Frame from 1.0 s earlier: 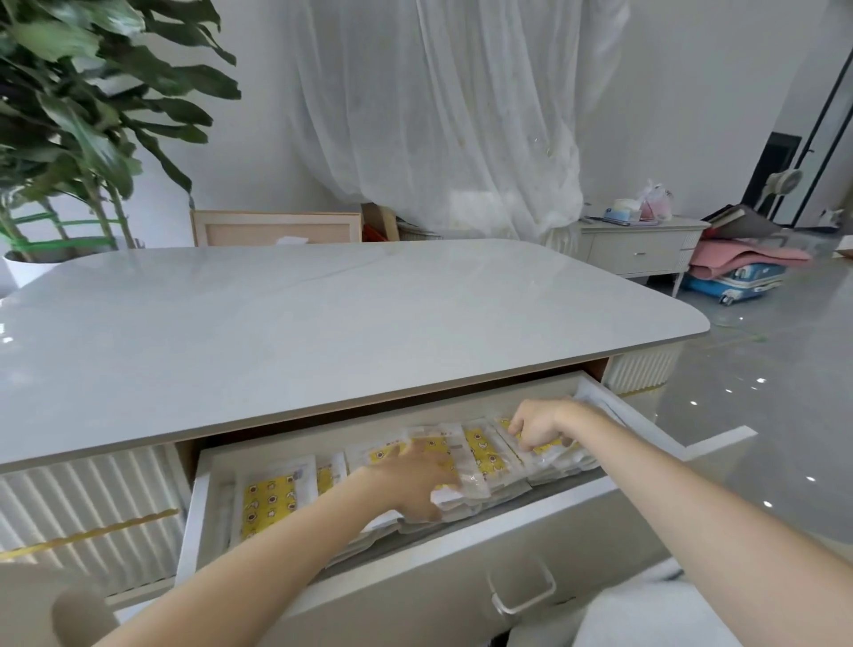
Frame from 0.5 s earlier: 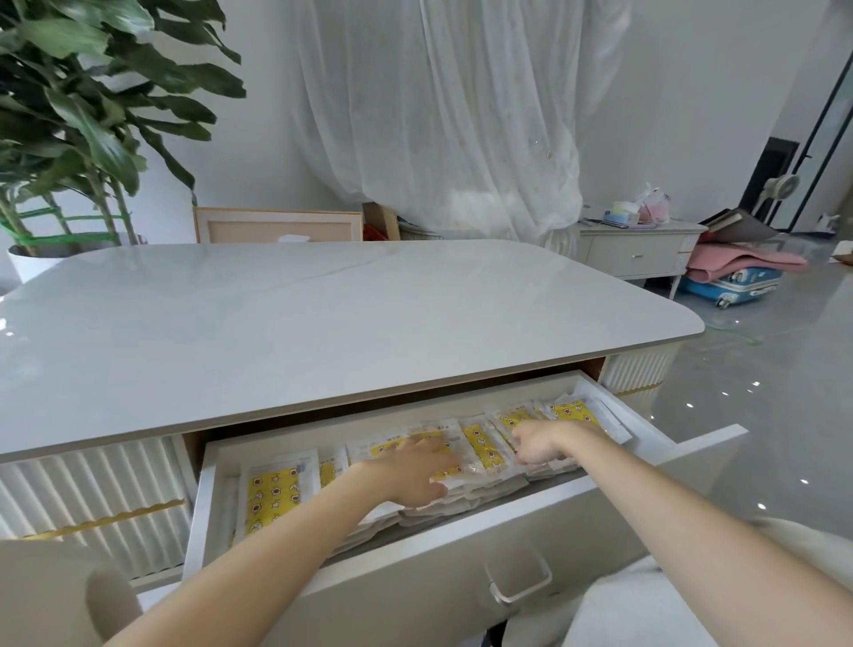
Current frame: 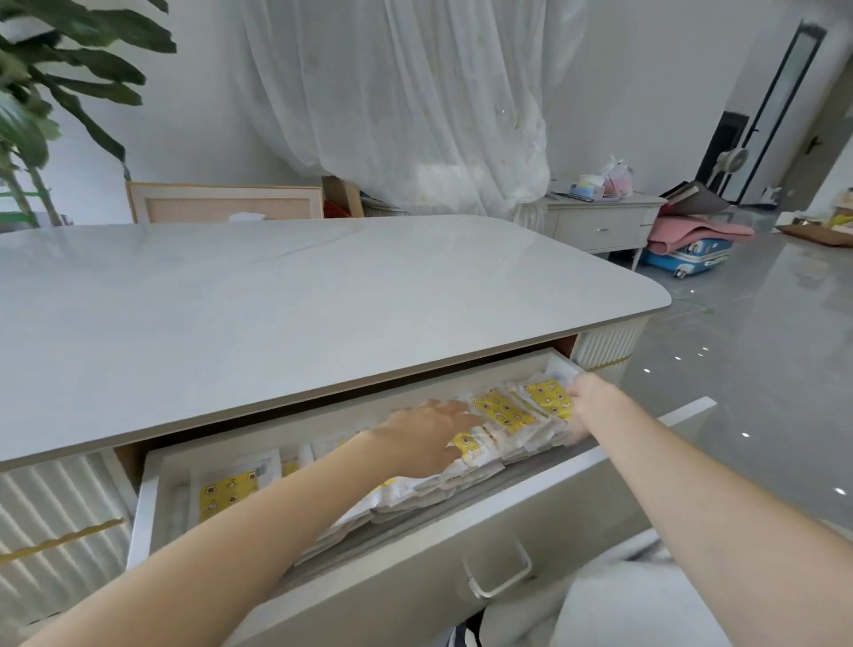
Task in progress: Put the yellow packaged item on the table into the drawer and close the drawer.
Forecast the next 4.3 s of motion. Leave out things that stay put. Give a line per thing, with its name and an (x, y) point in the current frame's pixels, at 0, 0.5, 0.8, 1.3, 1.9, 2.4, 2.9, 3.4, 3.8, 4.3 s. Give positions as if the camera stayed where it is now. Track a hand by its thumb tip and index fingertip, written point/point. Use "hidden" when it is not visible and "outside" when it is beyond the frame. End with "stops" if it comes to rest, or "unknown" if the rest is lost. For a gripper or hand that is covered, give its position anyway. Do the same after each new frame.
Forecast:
white drawer with handle: (460, 547) (460, 547) (460, 547) (460, 547) (460, 547) (460, 547) (460, 547) (447, 543) (437, 477) (424, 421)
pile of yellow and white packets: (413, 460) (405, 444) (404, 447) (412, 454) (412, 453) (396, 454) (384, 479) (384, 479) (384, 479) hidden
left hand: (459, 445)/(486, 412) (503, 461)/(546, 450) (504, 461)/(542, 447) (456, 436)/(481, 415) (268, 563)/(302, 462) (290, 556)/(308, 454) (287, 509)/(297, 467) (278, 614)/(284, 543) (265, 498)/(255, 370) (209, 475)/(239, 380)
right hand: (568, 399)/(567, 403) (535, 389)/(584, 389) (585, 402)/(589, 426) (554, 399)/(548, 401) (341, 506)/(341, 520) (350, 515)/(357, 519) (332, 550)/(327, 521) (359, 583)/(350, 516) (330, 484)/(313, 375) (352, 433)/(323, 386)

